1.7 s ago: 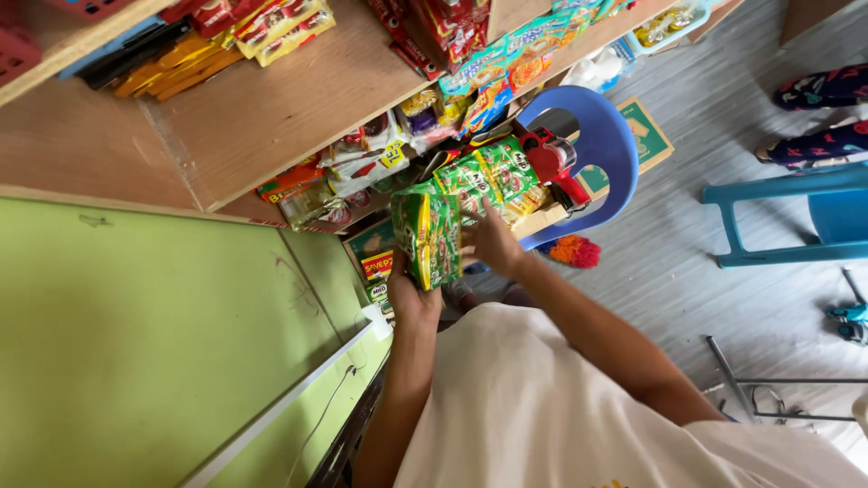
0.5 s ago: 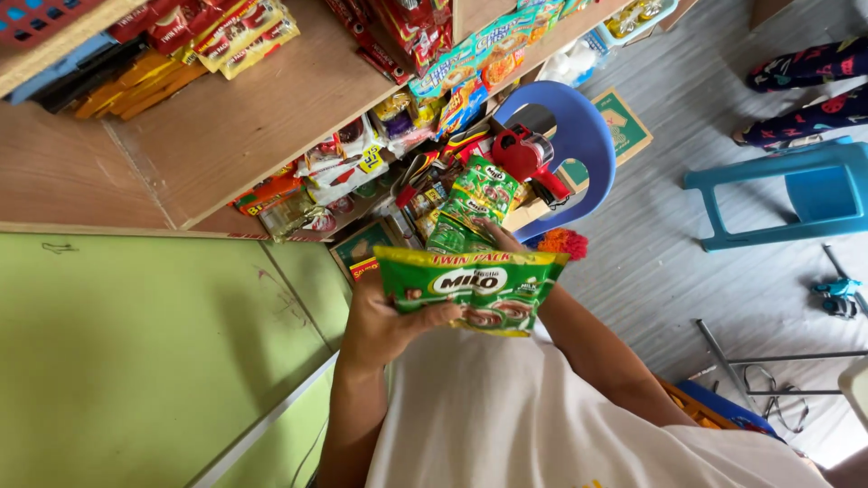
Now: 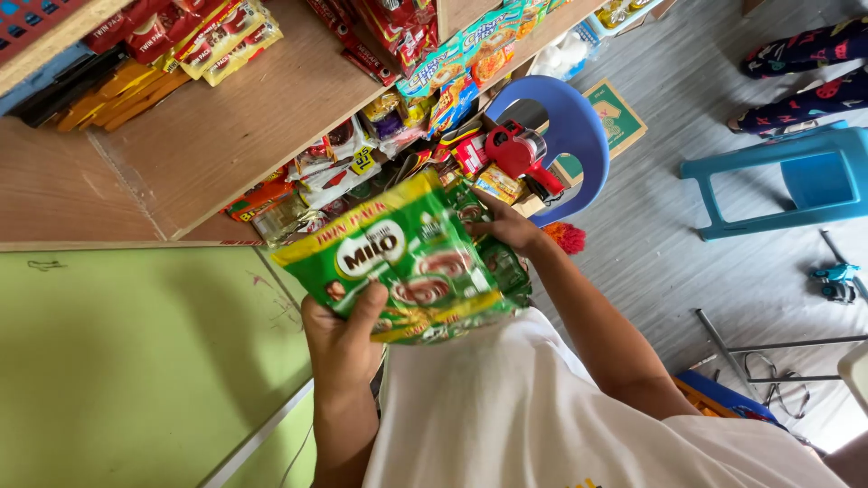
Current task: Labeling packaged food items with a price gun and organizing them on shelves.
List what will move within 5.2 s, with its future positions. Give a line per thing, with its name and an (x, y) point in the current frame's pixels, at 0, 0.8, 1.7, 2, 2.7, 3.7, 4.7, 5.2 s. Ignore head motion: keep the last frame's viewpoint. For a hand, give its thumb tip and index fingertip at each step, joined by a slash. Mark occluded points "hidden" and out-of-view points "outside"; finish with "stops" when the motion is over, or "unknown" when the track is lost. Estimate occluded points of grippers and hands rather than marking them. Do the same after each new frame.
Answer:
green Milo sachet strip: (400, 264) (425, 190) (450, 176) (447, 169) (451, 167) (436, 178) (442, 177) (445, 176)
red price gun: (518, 153) (519, 145) (520, 140) (572, 121) (488, 224) (456, 228) (457, 237) (460, 238)
left hand: (379, 289)/(373, 265) (396, 205)/(395, 189) (424, 194)/(426, 181) (421, 184)/(424, 168) (411, 190)/(440, 182) (384, 196)/(418, 188) (386, 202)/(414, 190) (388, 201)/(417, 192)
right hand: (469, 229)/(465, 186) (539, 178)/(555, 159) (529, 170)/(535, 170) (554, 174)/(553, 170) (466, 259)/(469, 236) (440, 269)/(449, 259) (439, 273)/(443, 254) (444, 275)/(450, 259)

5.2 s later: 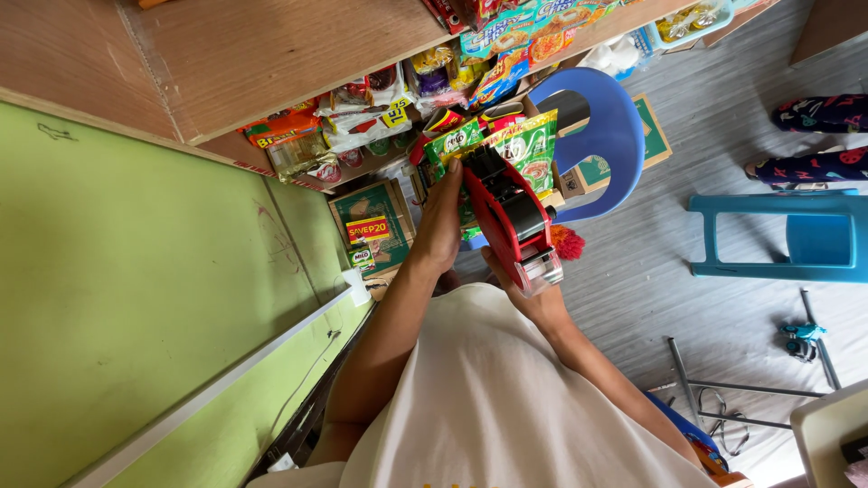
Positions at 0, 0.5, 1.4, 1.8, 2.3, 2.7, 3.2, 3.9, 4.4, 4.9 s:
green Milo sachet strip: (515, 152) (493, 171) (510, 154) (511, 171) (527, 138) stops
red price gun: (513, 220) (570, 225) (660, 143) (661, 160) (540, 224) (534, 222) stops
left hand: (452, 165)/(478, 163) (464, 163)/(475, 157) (494, 215)/(502, 190) (489, 189)/(495, 202) (474, 151)/(500, 144) (475, 151)/(504, 146) (481, 152)/(506, 152) (478, 151)/(506, 146) (471, 150)/(501, 139) (460, 146)/(504, 142)
right hand: (487, 253)/(496, 238) (514, 252)/(528, 233) (564, 183)/(579, 170) (584, 190)/(588, 180) (511, 259)/(518, 242) (506, 255)/(513, 243) stops

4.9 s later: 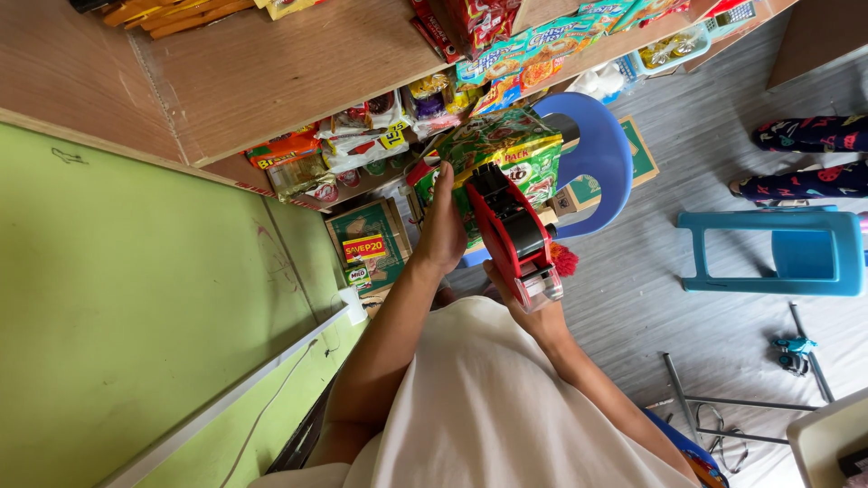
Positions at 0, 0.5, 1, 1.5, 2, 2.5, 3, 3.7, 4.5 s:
green Milo sachet strip: (505, 153) (497, 162) (490, 199) (493, 176) (461, 161) (501, 174) (506, 176) (507, 177) (488, 190)
red price gun: (514, 236) (528, 244) (610, 188) (632, 150) (534, 238) (508, 239) (509, 241) (506, 245) (617, 194)
left hand: (442, 167)/(485, 162) (452, 167)/(480, 157) (464, 211)/(479, 192) (484, 223)/(489, 221) (438, 180)/(451, 160) (450, 177)/(484, 178) (453, 177)/(484, 175) (446, 177)/(483, 176) (450, 199)/(462, 192)
right hand: (487, 268)/(497, 258) (499, 275)/(511, 257) (534, 226)/(549, 210) (548, 192)/(558, 182) (497, 269)/(513, 245) (483, 276)/(490, 265) (485, 272)/(490, 266) (482, 275)/(489, 265) (539, 226)/(554, 203)

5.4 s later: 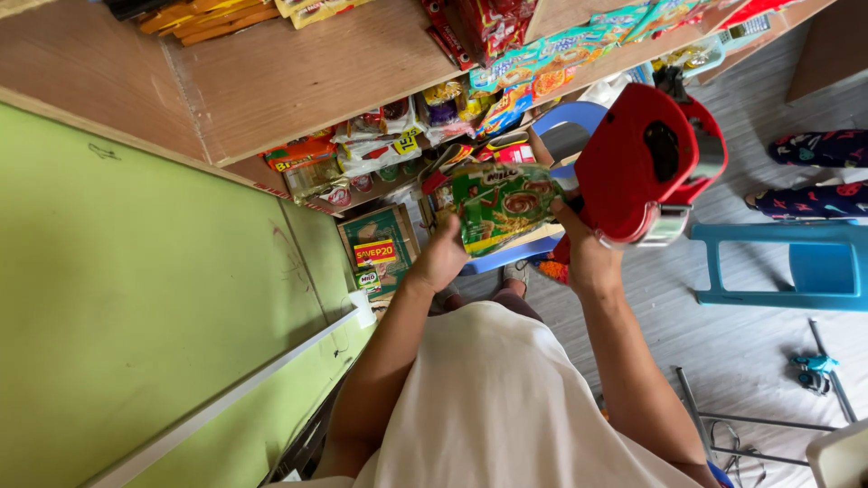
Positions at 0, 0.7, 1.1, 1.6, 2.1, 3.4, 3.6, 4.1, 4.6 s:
green Milo sachet strip: (499, 206) (503, 210) (530, 187) (533, 187) (533, 186) (520, 183) (518, 182) (504, 180) (511, 199)
red price gun: (648, 165) (585, 235) (528, 252) (527, 253) (529, 252) (523, 252) (522, 251) (522, 259) (625, 223)
left hand: (451, 217)/(484, 196) (477, 195)/(500, 185) (472, 187)/(501, 181) (473, 183)/(509, 181) (465, 184)/(498, 176) (442, 175)/(481, 160) (439, 173)/(483, 162) (426, 167)/(484, 158) (473, 204)/(482, 202)
right hand: (556, 206)/(569, 196) (537, 268)/(546, 254) (501, 287)/(509, 269) (501, 281)/(507, 271) (499, 282)/(507, 267) (497, 284)/(505, 268) (497, 286)/(503, 271) (499, 295)/(505, 278) (556, 244)/(567, 224)

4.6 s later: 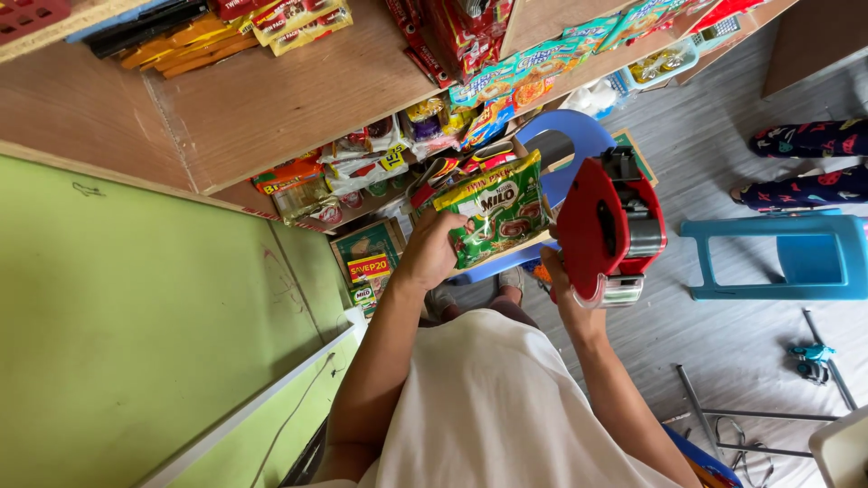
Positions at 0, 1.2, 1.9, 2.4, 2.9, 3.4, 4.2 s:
green Milo sachet strip: (495, 210) (507, 227) (511, 192) (519, 194) (516, 195) (505, 193) (500, 204)
red price gun: (608, 228) (630, 177) (519, 262) (518, 263) (515, 261) (513, 265) (634, 198)
left hand: (458, 217)/(466, 214) (492, 232)/(502, 216) (452, 192)/(481, 185) (455, 192)/(481, 184) (448, 189)/(483, 180) (439, 183)/(463, 169) (442, 199)/(469, 181)
right hand: (542, 252)/(551, 231) (562, 211)/(567, 199) (493, 297)/(500, 281) (493, 291)/(499, 282) (492, 293)/(500, 280) (492, 298)/(499, 284) (547, 233)/(557, 219)

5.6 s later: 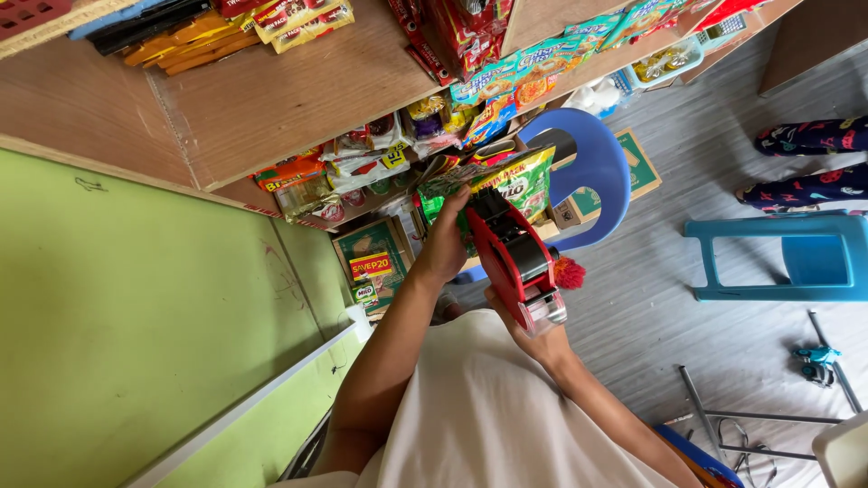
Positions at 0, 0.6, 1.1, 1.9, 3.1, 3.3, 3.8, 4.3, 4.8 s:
green Milo sachet strip: (510, 186) (512, 192) (514, 192) (505, 188) (497, 205) (504, 191) (508, 188) (510, 192) (509, 196)
red price gun: (515, 260) (517, 263) (517, 260) (515, 263) (622, 213) (524, 267) (514, 261) stops
left hand: (461, 189)/(484, 176) (465, 192)/(494, 189) (464, 190)/(493, 182) (464, 191)/(482, 183) (471, 204)/(481, 205) (466, 194)/(484, 183) (459, 198)/(493, 199) (448, 196)/(484, 190) (434, 197)/(478, 184)
right hand: (491, 296)/(498, 284) (490, 293)/(496, 286) (491, 290)/(497, 275) (494, 298)/(501, 281) (559, 236)/(565, 224) (498, 300)/(500, 281) (489, 292)/(495, 279) (490, 286)/(498, 276) (491, 295)/(497, 279)

